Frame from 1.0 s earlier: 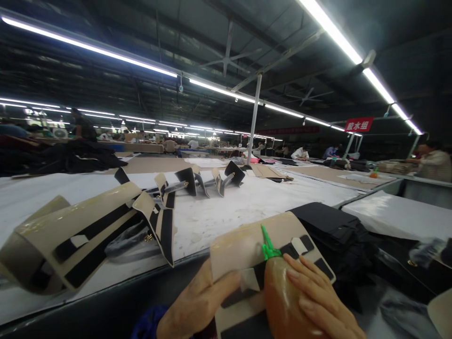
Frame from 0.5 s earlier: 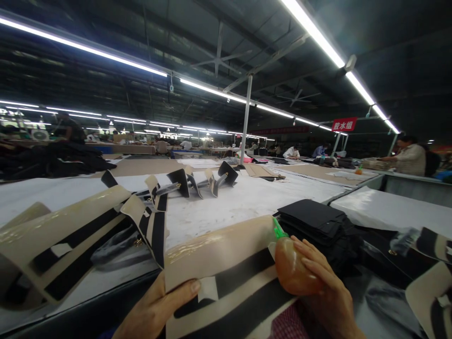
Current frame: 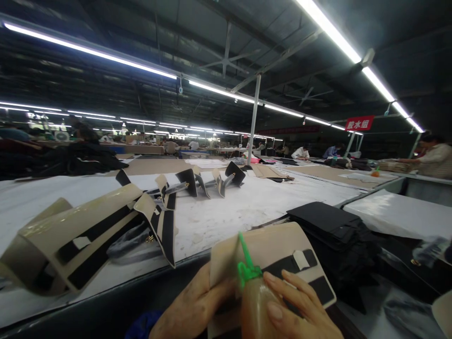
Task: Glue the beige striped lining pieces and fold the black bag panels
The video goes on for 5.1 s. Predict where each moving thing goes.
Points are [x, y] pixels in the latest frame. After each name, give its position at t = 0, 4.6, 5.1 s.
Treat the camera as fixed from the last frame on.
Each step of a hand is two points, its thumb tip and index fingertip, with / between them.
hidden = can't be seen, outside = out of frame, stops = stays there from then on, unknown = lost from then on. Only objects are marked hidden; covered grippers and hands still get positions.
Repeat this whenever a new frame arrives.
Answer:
beige lining piece with black stripes: [268, 271] [197, 211] [197, 211]
beige lining piece with black stripes: [444, 315] [444, 315] outside
left hand: [241, 278]/[245, 272] outside unknown

